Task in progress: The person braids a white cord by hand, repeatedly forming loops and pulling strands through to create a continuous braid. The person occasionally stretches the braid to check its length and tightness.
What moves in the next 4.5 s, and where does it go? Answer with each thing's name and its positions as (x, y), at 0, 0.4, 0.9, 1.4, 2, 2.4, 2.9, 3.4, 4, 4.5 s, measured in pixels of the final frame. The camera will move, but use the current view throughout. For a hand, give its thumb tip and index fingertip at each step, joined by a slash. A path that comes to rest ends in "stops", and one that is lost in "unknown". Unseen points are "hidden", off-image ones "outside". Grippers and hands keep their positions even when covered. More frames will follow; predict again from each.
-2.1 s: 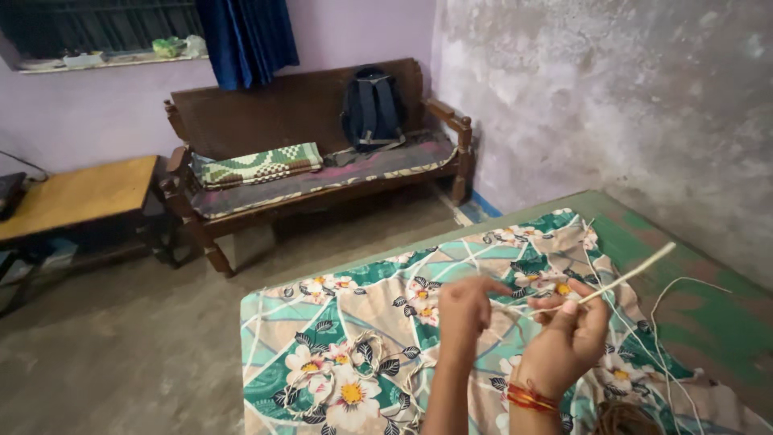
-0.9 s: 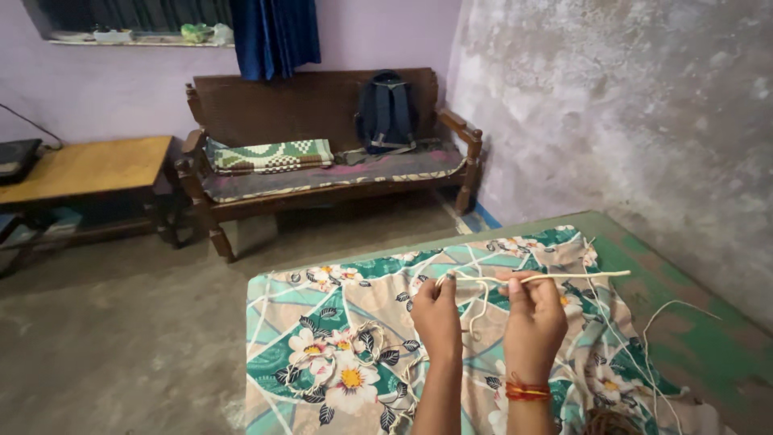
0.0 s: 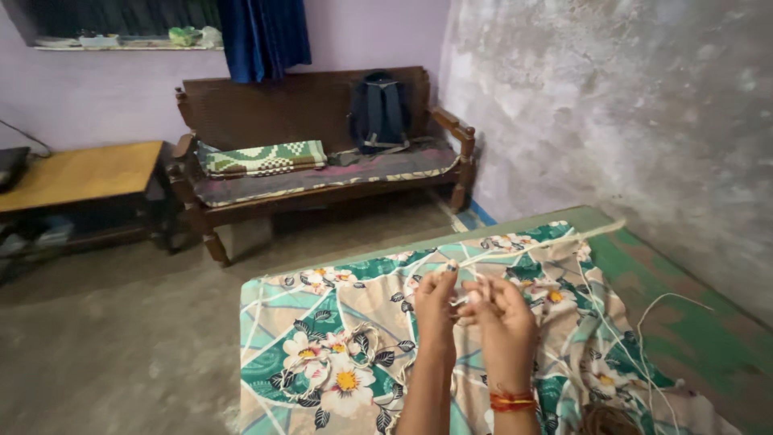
white cord: (469, 266) (479, 279) (507, 319) (455, 305) (445, 344) (459, 346) (461, 331) (481, 336) (473, 326) (478, 325)
left hand: (450, 274)/(446, 287) (477, 282)/(473, 279) (492, 322)/(490, 314) (446, 311)/(422, 300) (415, 328)/(411, 324) (429, 323)/(430, 333) (444, 339)/(457, 346) (487, 368)/(489, 360) (458, 350)/(476, 356) (464, 351)/(478, 355)
right hand: (475, 296)/(481, 279) (488, 292)/(482, 288) (509, 289)/(500, 291) (469, 324)/(465, 315) (447, 362)/(440, 354) (475, 363)/(478, 327) (488, 330)/(486, 329) (505, 296)/(496, 293) (498, 276)/(482, 273) (511, 259)/(498, 253)

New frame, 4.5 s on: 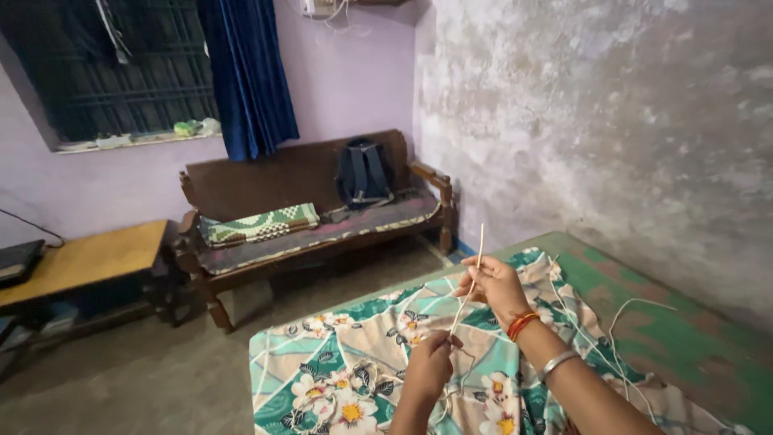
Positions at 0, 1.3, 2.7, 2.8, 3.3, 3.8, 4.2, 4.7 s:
white cord: (457, 321) (276, 317) (410, 358) (422, 368) (424, 368) (426, 370) (430, 364) (436, 365)
left hand: (447, 343)/(459, 345) (267, 319)/(269, 321) (403, 354)/(402, 344) (413, 373)/(415, 362) (417, 385)/(419, 372) (418, 386)/(418, 372) (420, 366)/(423, 357) (427, 369)/(430, 367)
right hand: (474, 267)/(465, 265) (539, 263)/(515, 274) (428, 368)/(428, 368) (431, 360)/(424, 362) (426, 375)/(429, 374) (427, 375)/(427, 367) (442, 349)/(435, 352) (447, 346)/(443, 341)

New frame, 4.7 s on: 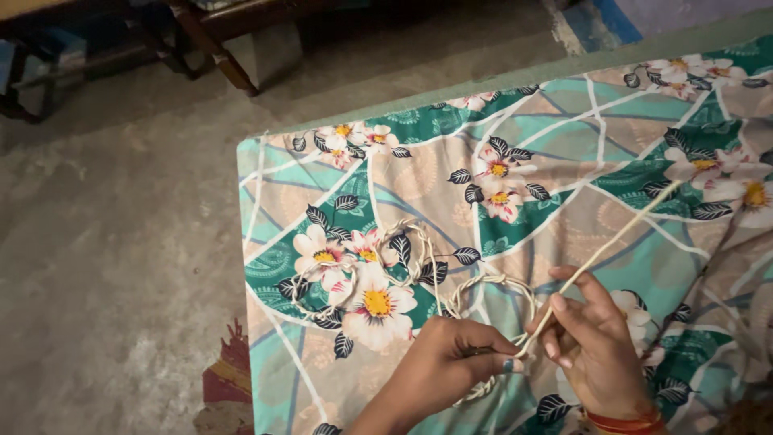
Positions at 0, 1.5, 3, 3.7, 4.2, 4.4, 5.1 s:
white cord: (529, 341) (525, 333) outside outside outside outside outside
left hand: (511, 368)/(516, 359) (491, 321)/(488, 325) outside outside outside outside outside
right hand: (562, 298)/(552, 273) (547, 327)/(560, 319) outside (591, 428)/(583, 434) outside outside outside

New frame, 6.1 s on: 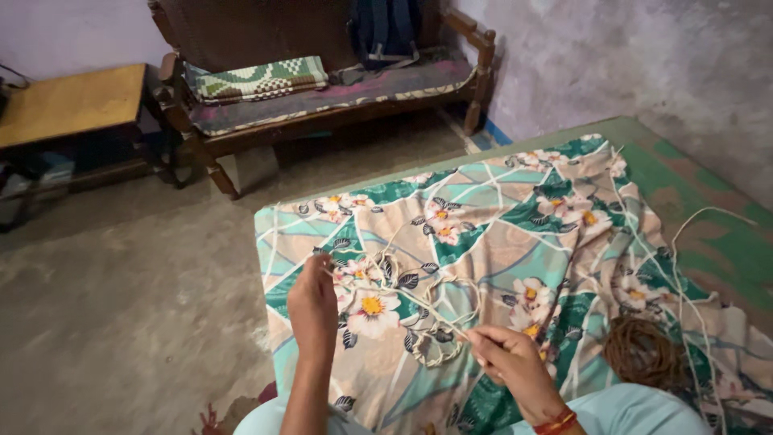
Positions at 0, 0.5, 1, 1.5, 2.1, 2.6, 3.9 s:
white cord: (411, 300) (461, 293) (462, 314) (470, 328) (474, 345) (477, 339) (493, 348)
left hand: (323, 270)/(325, 259) (351, 268)/(388, 276) (435, 317)/(435, 335) (445, 333)/(456, 328) (455, 349)/(460, 349) (438, 327)/(442, 326) (486, 358)/(489, 351)
right hand: (475, 336)/(459, 335) (523, 314)/(520, 304) (525, 307)/(523, 296) (503, 318)/(482, 320) (490, 333)/(479, 327) (500, 324)/(492, 320) (500, 322)/(492, 318)

